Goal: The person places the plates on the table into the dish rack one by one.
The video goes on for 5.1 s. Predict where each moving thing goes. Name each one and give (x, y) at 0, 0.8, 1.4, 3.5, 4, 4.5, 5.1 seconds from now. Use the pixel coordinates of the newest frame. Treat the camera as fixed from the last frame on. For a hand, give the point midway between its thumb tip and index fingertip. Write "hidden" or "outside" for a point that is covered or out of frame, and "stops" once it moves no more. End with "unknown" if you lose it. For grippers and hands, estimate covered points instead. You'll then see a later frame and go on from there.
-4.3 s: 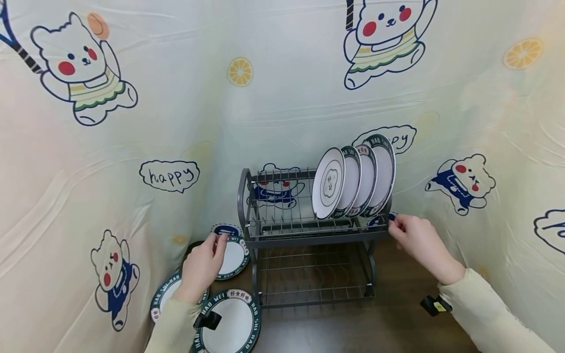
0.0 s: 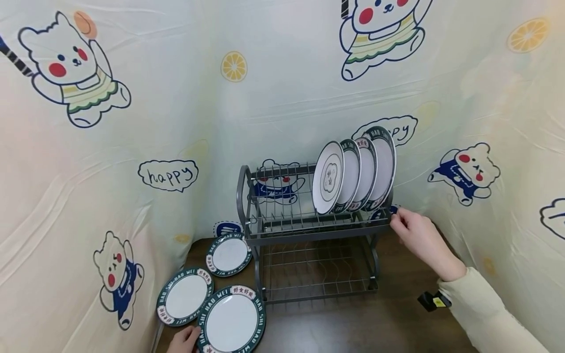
large white plate with green lettered rim: (231, 322) (230, 321) (223, 324) (200, 288) (190, 279) (186, 270) (179, 258)
left hand: (192, 334) (192, 333) (183, 332) (143, 293) (131, 288) (122, 279) (114, 270)

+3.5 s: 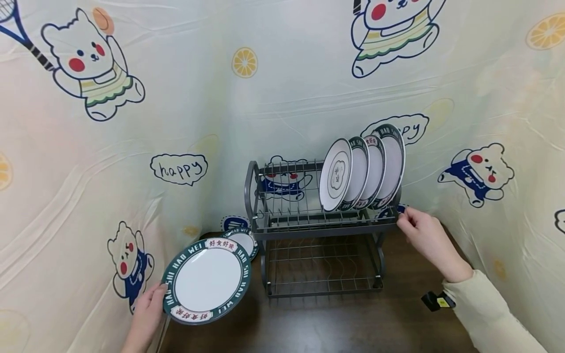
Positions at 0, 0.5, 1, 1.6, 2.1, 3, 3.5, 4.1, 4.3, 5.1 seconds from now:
large white plate with green lettered rim: (207, 279) (198, 271) (195, 261) (188, 250) (188, 246) (219, 242) (229, 240) (251, 240) (260, 243) (283, 242)
left hand: (153, 282) (142, 277) (133, 268) (126, 259) (133, 253) (162, 244) (177, 242) (196, 240) (206, 241) (228, 237)
right hand: (395, 223) (395, 223) (394, 223) (395, 223) (394, 223) (397, 223) (394, 226) (351, 237) (336, 241) (325, 240)

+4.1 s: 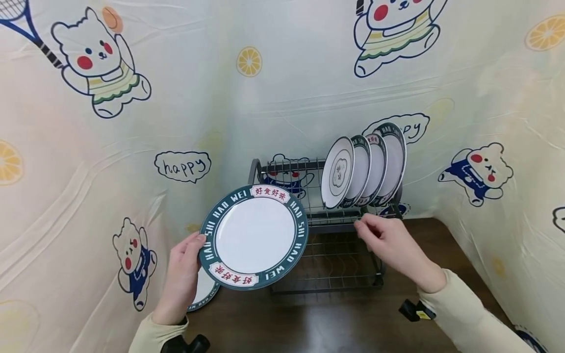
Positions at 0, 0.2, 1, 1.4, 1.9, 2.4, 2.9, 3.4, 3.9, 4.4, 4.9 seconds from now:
large white plate with green lettered rim: (254, 236) (263, 239) (285, 238) (290, 237) (300, 227) (322, 208) (331, 167) (331, 149) (331, 151) (328, 164) (325, 167)
left hand: (201, 235) (211, 236) (232, 232) (237, 231) (246, 227) (240, 217) (246, 206) stops
right hand: (353, 233) (338, 237) (327, 235) (330, 234) (338, 224) (359, 201) (365, 155) (363, 134) (349, 131) (337, 142) (334, 143)

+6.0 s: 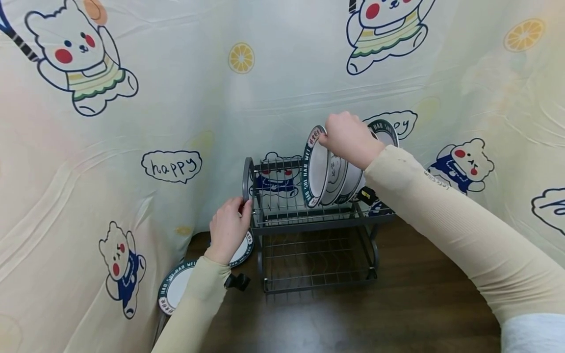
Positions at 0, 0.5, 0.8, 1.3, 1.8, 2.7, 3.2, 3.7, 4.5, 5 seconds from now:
left hand: (242, 207) (241, 207) (241, 207) (242, 207) (242, 208) (242, 207) (242, 207) (242, 207) (194, 232) (169, 263)
right hand: (321, 139) (323, 141) (322, 139) (327, 134) (341, 147) (389, 191) (395, 207) (392, 213) stops

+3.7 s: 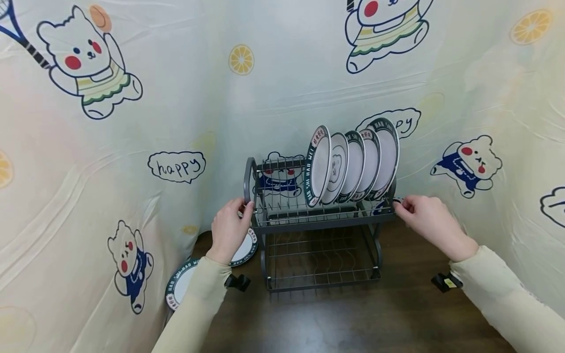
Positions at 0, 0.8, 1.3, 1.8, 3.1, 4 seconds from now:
left hand: (243, 206) (198, 230) (175, 260) (170, 294) (166, 317) (172, 308)

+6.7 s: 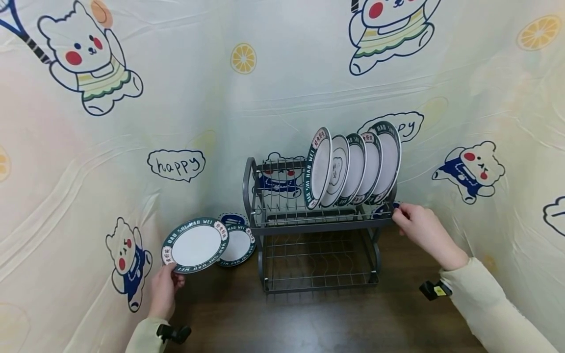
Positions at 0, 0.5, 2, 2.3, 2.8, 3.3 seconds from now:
medium white plate with green lettered rim: (195, 245) (196, 240) (186, 219) (188, 217) (194, 208) (203, 202)
left hand: (167, 264) (167, 258) (150, 237) (149, 232) (153, 224) (162, 216)

